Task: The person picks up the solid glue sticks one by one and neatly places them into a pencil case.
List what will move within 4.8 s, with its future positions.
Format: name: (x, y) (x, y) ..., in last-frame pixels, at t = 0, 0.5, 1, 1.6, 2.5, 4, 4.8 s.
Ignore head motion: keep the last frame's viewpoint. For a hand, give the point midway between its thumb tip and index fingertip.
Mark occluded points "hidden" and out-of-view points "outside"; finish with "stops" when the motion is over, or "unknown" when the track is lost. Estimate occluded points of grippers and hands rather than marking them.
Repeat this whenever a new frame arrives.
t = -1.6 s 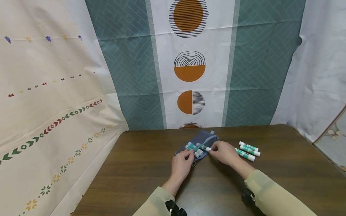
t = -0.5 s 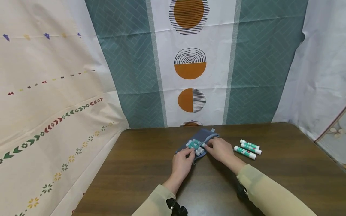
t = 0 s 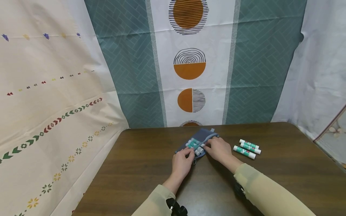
right hand: (204, 147) (203, 147) (203, 147) (209, 149) (236, 145) (250, 153) (251, 156)

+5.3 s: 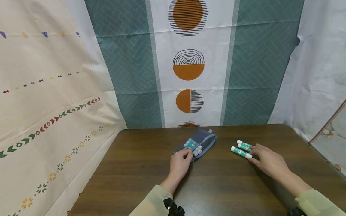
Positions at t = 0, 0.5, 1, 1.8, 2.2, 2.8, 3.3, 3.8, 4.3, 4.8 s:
green and white glue stick: (241, 152) (241, 152) (240, 149) (229, 146) (221, 146) (214, 145) (210, 145) (206, 143) (203, 143) (200, 142)
right hand: (248, 157) (249, 156) (248, 156) (235, 153) (228, 152) (220, 151) (215, 149) (211, 149) (207, 148) (204, 148)

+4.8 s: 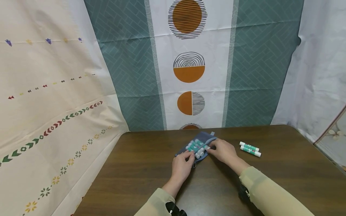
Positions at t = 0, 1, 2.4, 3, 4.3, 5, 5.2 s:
right hand: (207, 150) (206, 148) (210, 147) (226, 146) (257, 155) stops

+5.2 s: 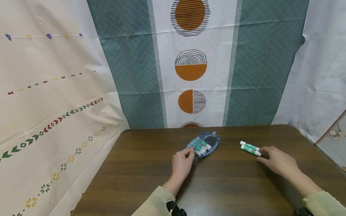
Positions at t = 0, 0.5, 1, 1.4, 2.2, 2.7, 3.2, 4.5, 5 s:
green and white glue stick: (251, 151) (251, 151) (250, 151) (249, 152) (232, 148) (222, 145) (217, 144) (207, 142) (204, 141)
right hand: (258, 157) (258, 157) (257, 159) (256, 158) (239, 154) (228, 151) (222, 149) (212, 145) (210, 146)

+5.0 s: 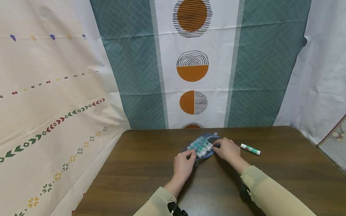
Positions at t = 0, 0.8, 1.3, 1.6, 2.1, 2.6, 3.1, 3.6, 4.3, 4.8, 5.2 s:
green and white glue stick: (250, 149) (250, 149) (250, 149) (250, 149) (250, 149) (250, 149) (251, 149) (251, 149) (251, 149) (249, 147) (242, 145)
right hand: (211, 147) (215, 149) (229, 147) (239, 147) (251, 148) (257, 151) (258, 153) (258, 154) (258, 154) (256, 152) (248, 150)

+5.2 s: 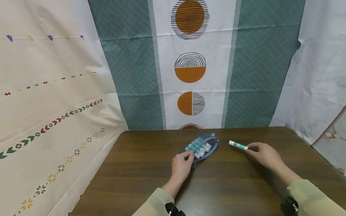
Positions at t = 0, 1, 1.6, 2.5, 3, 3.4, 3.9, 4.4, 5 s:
green and white glue stick: (238, 145) (216, 145) (213, 143) (207, 140) (204, 139) stops
left hand: (192, 152) (192, 152) (192, 153) (193, 153) (193, 153) (194, 153) (198, 157) (200, 161) (205, 165)
right hand: (244, 150) (222, 150) (218, 147) (212, 144) (210, 143) (211, 144) (212, 151) (209, 152) (209, 152)

